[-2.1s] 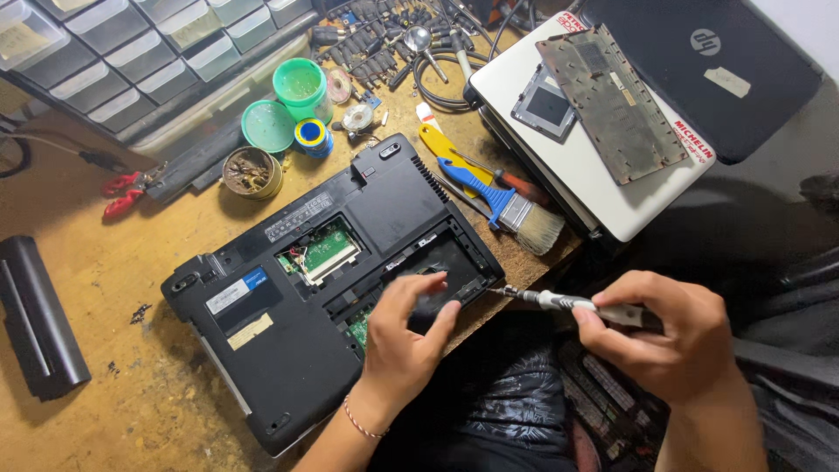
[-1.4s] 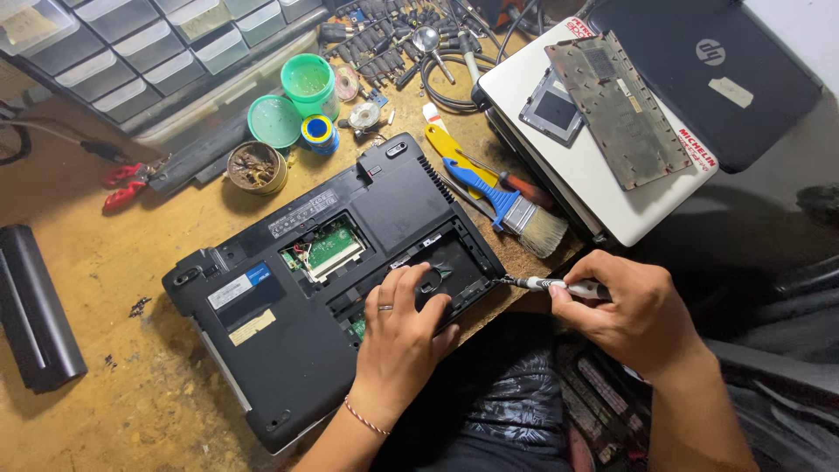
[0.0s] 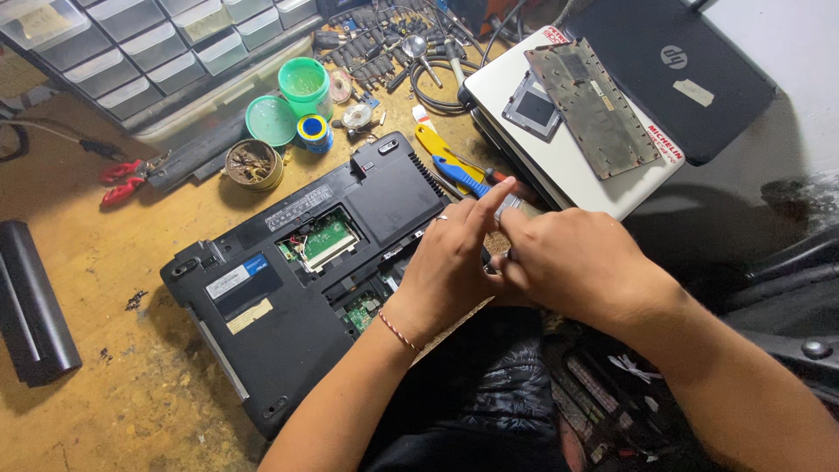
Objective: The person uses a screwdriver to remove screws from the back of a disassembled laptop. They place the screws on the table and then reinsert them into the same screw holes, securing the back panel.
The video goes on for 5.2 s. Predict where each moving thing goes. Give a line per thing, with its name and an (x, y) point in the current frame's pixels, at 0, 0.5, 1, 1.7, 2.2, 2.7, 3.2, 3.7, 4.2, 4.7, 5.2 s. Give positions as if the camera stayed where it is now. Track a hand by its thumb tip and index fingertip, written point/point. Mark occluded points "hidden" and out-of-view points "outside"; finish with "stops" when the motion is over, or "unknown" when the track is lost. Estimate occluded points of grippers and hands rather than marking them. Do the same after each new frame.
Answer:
white and grey precision screwdriver: (502, 260) (503, 256) (500, 254) (517, 238) (515, 246) (518, 253) (463, 290) (452, 291) (464, 329) (489, 329) (511, 314)
small black screw: hidden hidden hidden hidden hidden hidden hidden hidden (355, 349) (384, 348) (421, 314)
left hand: (493, 265)/(510, 182) (511, 278)/(520, 181) (505, 267)/(516, 183) (501, 260)/(503, 184) (505, 266)/(507, 197) (422, 276)/(415, 213) (100, 374)/(107, 369) (111, 360)/(125, 362) (343, 353)/(335, 354) (381, 356)/(373, 354) (411, 330)/(406, 306)
right hand: (511, 264)/(523, 233) (504, 256)/(530, 234) (501, 247)/(530, 223) (516, 257)/(521, 220) (511, 263)/(527, 232) (512, 273)/(536, 242) (474, 292)/(489, 279) (459, 296)/(472, 283) (470, 335)/(493, 316) (491, 339)/(517, 321) (505, 326)/(529, 315)

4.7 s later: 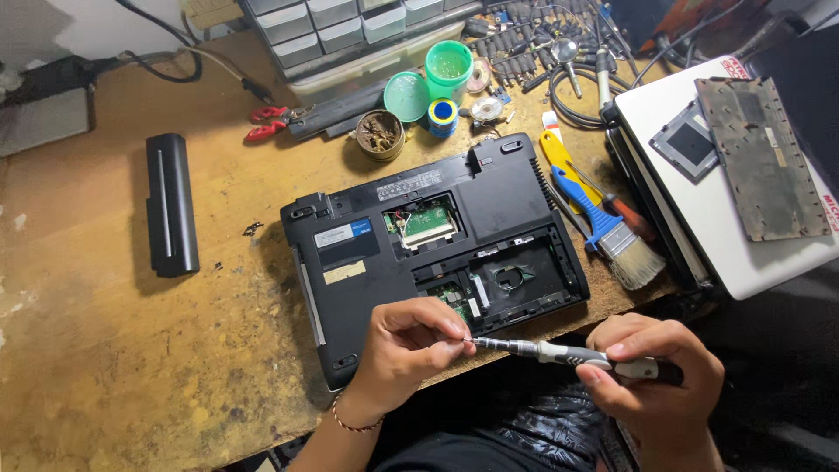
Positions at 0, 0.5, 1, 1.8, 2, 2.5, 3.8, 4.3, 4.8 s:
white and grey precision screwdriver: (579, 357) (607, 349) (581, 328) (542, 307) (541, 313) (543, 314) (540, 313) (537, 315) (602, 280)
small black screw: (468, 340) (509, 318) (508, 309) hidden hidden hidden hidden hidden hidden
left hand: (465, 346)/(458, 342) (494, 330)/(495, 306) (496, 337)/(500, 313) (510, 344)/(510, 272) (543, 352)/(519, 259) (531, 332)/(525, 252) (464, 289)/(466, 241) (207, 274)/(215, 262) (220, 268)/(233, 268)
right hand: (580, 367)/(615, 358) (597, 359)/(631, 356) (568, 333)/(594, 335) (539, 326)/(567, 307) (563, 319)/(575, 332) (545, 329)/(549, 318) (541, 326)/(564, 309) (535, 325)/(557, 315) (587, 296)/(622, 277)

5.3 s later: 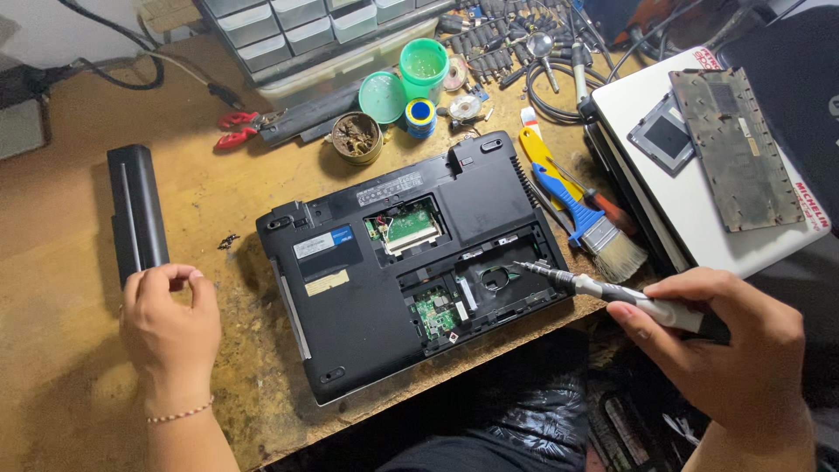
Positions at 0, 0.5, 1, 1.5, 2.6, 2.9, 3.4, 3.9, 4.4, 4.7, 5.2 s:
white and grey precision screwdriver: (623, 296) (572, 331) (567, 335) (570, 337) (603, 306) (595, 304) (567, 288) (569, 292) hidden hidden hidden
small black screw: (185, 279) (450, 320) (461, 324) (471, 327) (530, 293) (533, 293) hidden hidden hidden hidden hidden
left hand: (188, 278)/(195, 281) (448, 325)/(445, 325) (459, 327)/(460, 312) (464, 327)/(473, 321) (522, 313)/(516, 308) (516, 318)/(521, 302) (528, 326)/(530, 270) (560, 308)/(578, 226) (570, 301)/(584, 228) (570, 296)/(583, 227) (550, 301)/(586, 218)
right hand: (619, 311)/(651, 298) (568, 339)/(599, 329) (563, 345)/(590, 335) (567, 345)/(592, 334) (596, 313)/(619, 307) (588, 313)/(612, 308) (567, 304)/(575, 267) (567, 312)/(574, 251) (561, 288)/(587, 268) (565, 287)/(595, 261) (563, 282)/(583, 243)

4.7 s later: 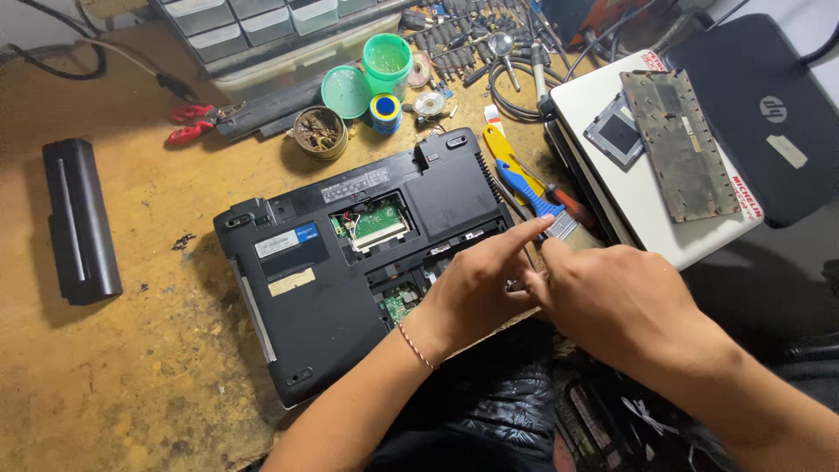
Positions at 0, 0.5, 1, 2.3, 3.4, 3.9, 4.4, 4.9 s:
white and grey precision screwdriver: hidden hidden (536, 287) (530, 295) (521, 290) (472, 320) (474, 322) (538, 312)
small black screw: hidden hidden hidden hidden (134, 302) (359, 312) (370, 321) (439, 309)
left hand: (538, 290)/(549, 224) (519, 296)/(551, 215) (438, 263)/(426, 194) (145, 284)/(162, 294) (126, 305)/(125, 299) (360, 318)/(348, 308) (369, 327)/(363, 317) (438, 338)/(434, 305)
right hand: (533, 282)/(560, 256) (531, 277)/(549, 239) (533, 302)/(557, 281) (529, 290)/(550, 293) (524, 286)/(544, 284) (478, 316)/(499, 317) (481, 319)/(501, 320) (540, 314)/(562, 307)

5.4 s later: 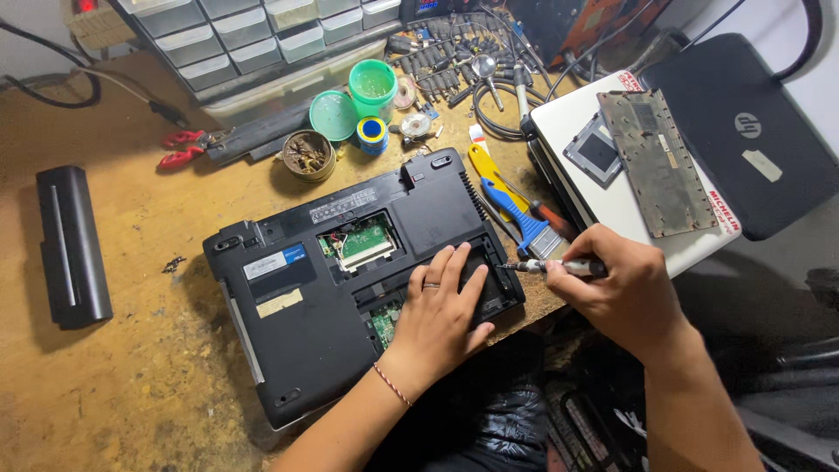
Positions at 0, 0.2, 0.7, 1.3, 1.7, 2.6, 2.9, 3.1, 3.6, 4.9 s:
white and grey precision screwdriver: (558, 266) (555, 263) (538, 254) hidden hidden (527, 249) (536, 251) (540, 253) (526, 282) (528, 335)
left hand: (490, 330)/(483, 270) (487, 331)/(482, 273) (504, 314)/(477, 223) (530, 268)/(536, 169) (522, 268)/(535, 187) (470, 262)/(479, 200) (286, 254)/(288, 226) (155, 281)/(159, 269) (128, 317)/(138, 309) (425, 335)/(420, 328)
right hand: (551, 268)/(571, 269) (546, 262)/(557, 260) (519, 252)/(558, 254) (520, 238)/(549, 232) (516, 253)/(536, 203) (524, 257)/(537, 238) (531, 268)/(535, 215) (532, 272)/(560, 248) (527, 290)/(543, 276) (522, 344)/(565, 334)

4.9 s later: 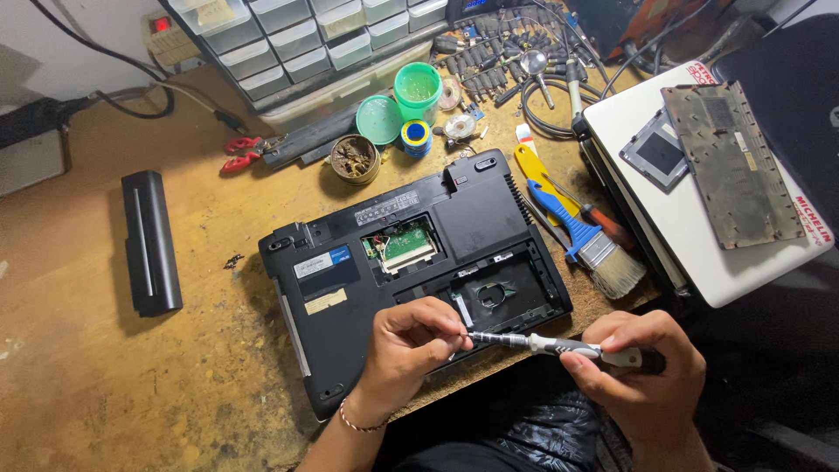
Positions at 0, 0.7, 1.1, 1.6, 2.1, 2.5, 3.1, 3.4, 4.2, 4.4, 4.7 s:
white and grey precision screwdriver: (572, 347) (604, 285) (563, 252) (545, 245) (517, 249) hidden hidden hidden hidden (531, 235) (534, 246)
small black screw: (467, 336) (516, 273) (502, 257) (503, 254) hidden hidden hidden hidden hidden hidden hidden
left hand: (462, 341)/(457, 334) (482, 303)/(485, 277) (489, 297)/(492, 264) (489, 296)/(495, 260) (526, 266)/(499, 182) (524, 255)/(517, 179) (529, 249)/(522, 176) (533, 257)/(529, 168) (527, 256)/(523, 167) (511, 253)/(520, 179) (441, 222)/(413, 181)
right hand: (565, 357)/(613, 350) (587, 297)/(628, 285) (554, 251)/(576, 242) (541, 263)/(548, 238) (505, 258)/(530, 228) (519, 244)/(544, 227) (503, 244)/(532, 221) (517, 234)/(525, 201) (532, 227)/(546, 207) (536, 244)/(534, 224) (535, 256)/(543, 243)

